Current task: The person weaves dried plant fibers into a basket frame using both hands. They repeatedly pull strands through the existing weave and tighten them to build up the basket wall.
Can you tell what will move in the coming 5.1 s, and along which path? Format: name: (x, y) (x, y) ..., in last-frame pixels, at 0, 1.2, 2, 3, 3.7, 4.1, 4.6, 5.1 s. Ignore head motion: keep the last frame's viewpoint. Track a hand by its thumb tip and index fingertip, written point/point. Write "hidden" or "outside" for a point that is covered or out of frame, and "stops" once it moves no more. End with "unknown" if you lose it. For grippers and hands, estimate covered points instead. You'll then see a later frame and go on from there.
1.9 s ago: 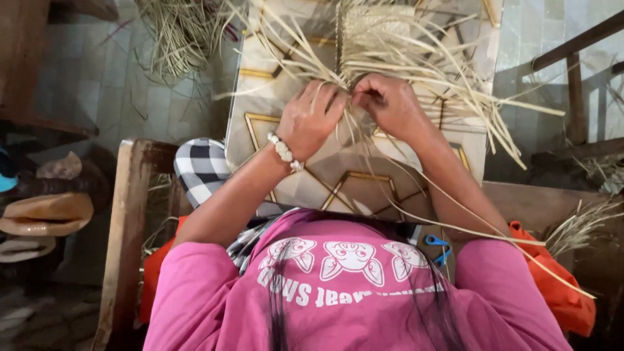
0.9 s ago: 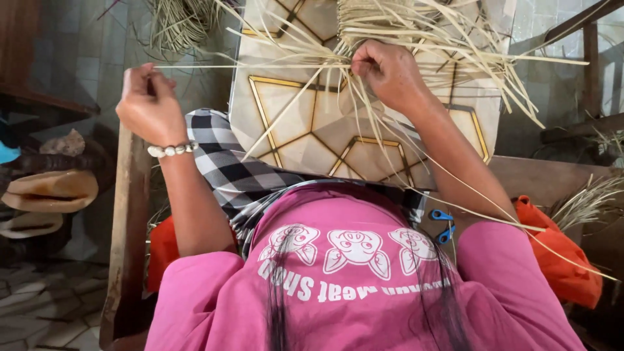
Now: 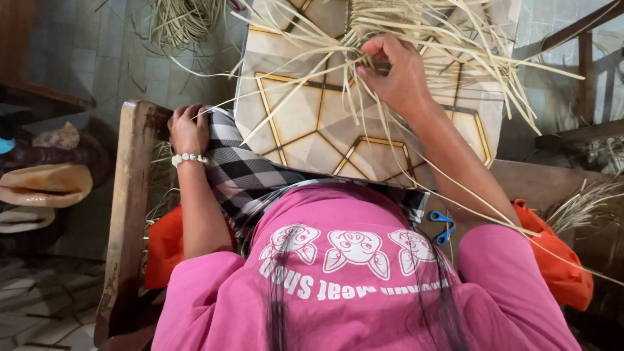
left hand: (203, 110)/(203, 108) (201, 112)/(201, 107) (201, 111)/(204, 108) (200, 111)/(195, 105) (200, 111)/(195, 106) (197, 112)/(196, 106) (197, 120)/(206, 103) (170, 64)/(153, 43)

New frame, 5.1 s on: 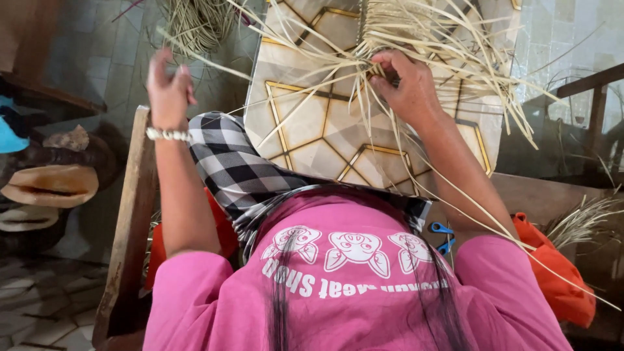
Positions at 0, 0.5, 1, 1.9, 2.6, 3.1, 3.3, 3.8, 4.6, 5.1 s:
partly woven straw basket with loose strands: (390, 31) (393, 30) (390, 34) (385, 38) (388, 37) (387, 36) (387, 36) (388, 35) (390, 37) (396, 43)
left hand: (188, 69)/(173, 49) (272, 93)/(280, 81) (343, 149)/(348, 134) (342, 153)/(346, 136) (347, 155)/(346, 136) (344, 153)/(347, 136) (344, 154)/(347, 136) (344, 154)/(347, 137) (346, 154)/(348, 137) (333, 90)/(355, 81)
right hand: (373, 79)/(374, 61) (374, 78)/(373, 61) (375, 79)/(375, 60) (374, 78)/(374, 60) (375, 78)/(374, 60) (375, 78)/(374, 61) (374, 78)/(374, 61) (376, 78)/(377, 56) (377, 79)/(379, 58) (392, 58)/(396, 79)

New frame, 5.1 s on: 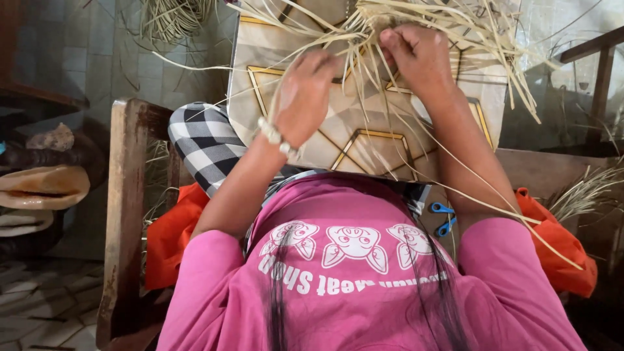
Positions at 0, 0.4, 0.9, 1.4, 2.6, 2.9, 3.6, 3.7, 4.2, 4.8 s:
partly woven straw basket with loose strands: (385, 16) (390, 17) (392, 16) (379, 11) (391, 7) (378, 18) (377, 31) stops
left hand: (318, 73)/(342, 61) (359, 47)/(359, 40) (368, 38)/(367, 39) (330, 18)/(332, 27) (352, 52)/(359, 51) (342, 49)/(350, 45) (339, 49)/(348, 53) (334, 50)/(347, 53) (334, 43)/(335, 53) (331, 45)/(338, 55)
right hand: (381, 33)/(387, 57) (373, 46)/(377, 62) (392, 35)/(395, 49) (351, 114)/(359, 110) (378, 42)/(371, 42) (363, 43)/(369, 37) (355, 22)/(359, 31) (357, 36)/(358, 37) (353, 34)/(351, 36) (348, 33)/(354, 34)

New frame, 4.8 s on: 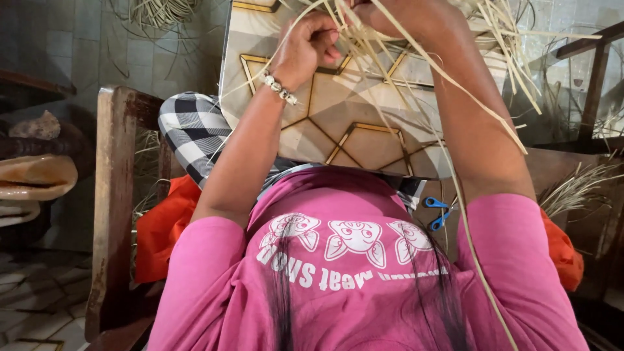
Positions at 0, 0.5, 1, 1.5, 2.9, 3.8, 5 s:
partly woven straw basket with loose strands: (375, 21) (383, 25) (383, 26) (389, 24) (379, 5) (387, 10) (396, 20)
left hand: (328, 34)/(335, 44) (333, 39)/(338, 42) (333, 39)/(342, 40) (343, 39)/(345, 42) (345, 30)/(347, 39) (353, 36)/(344, 47) (359, 42)/(362, 44)
right hand: (346, 20)/(352, 22) (347, 18)/(352, 21) (351, 20)/(361, 29) (354, 21)/(365, 30) (362, 18)/(359, 33) (356, 28)/(361, 28) (391, 60)/(391, 72)

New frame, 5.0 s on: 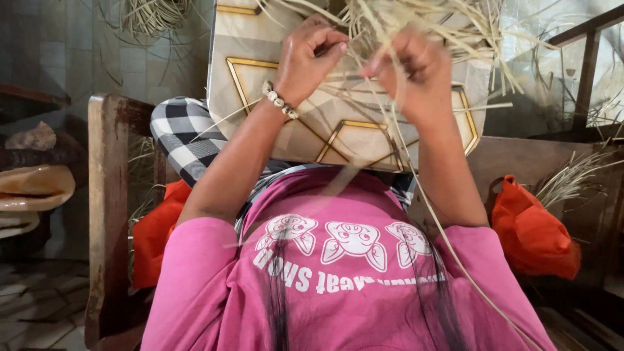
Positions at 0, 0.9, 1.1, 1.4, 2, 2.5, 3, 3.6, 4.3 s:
partly woven straw basket with loose strands: (378, 20) (381, 19) (382, 19) (379, 22) (375, 17) (364, 13) (370, 6) (370, 15) (377, 20)
left hand: (343, 42)/(346, 44) (310, 50)/(341, 30) (350, 46)/(349, 36) (348, 46)/(347, 40) (336, 34)/(339, 30) (330, 36)/(337, 38) (337, 40)/(338, 40) (338, 32)/(339, 27) (341, 37)/(345, 30)
right hand: (372, 59)/(373, 71) (354, 50)/(355, 55) (353, 49)/(352, 55) (348, 54)/(349, 69) (352, 52)/(342, 40) (363, 29)/(352, 34) (346, 34)/(348, 33) (337, 63)/(343, 60) (368, 64)/(360, 56)

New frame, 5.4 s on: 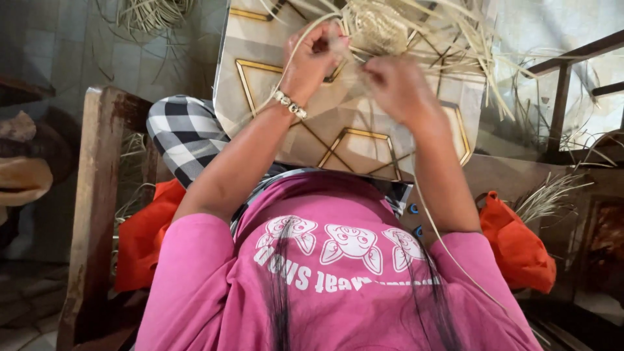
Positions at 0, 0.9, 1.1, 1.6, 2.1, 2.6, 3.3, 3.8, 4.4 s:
partly woven straw basket with loose strands: (378, 27) (380, 42) (375, 36) (382, 35) (382, 36) (380, 35) (372, 35) (369, 34) (365, 33)
left hand: (349, 40)/(344, 43) (356, 52)/(344, 66) (350, 51)/(353, 48) (353, 55)/(355, 54) (357, 54)/(357, 55) (355, 53)/(358, 51) (342, 54)/(342, 58) (353, 49)/(348, 55) (341, 45)/(348, 41)
right hand: (361, 70)/(365, 89) (366, 21)/(357, 27) (377, 62)/(365, 84) (379, 67)/(367, 66) (388, 53)/(375, 56) (367, 64)/(368, 65) (339, 37)/(330, 41) (355, 42)/(350, 38) (357, 69)/(356, 76)

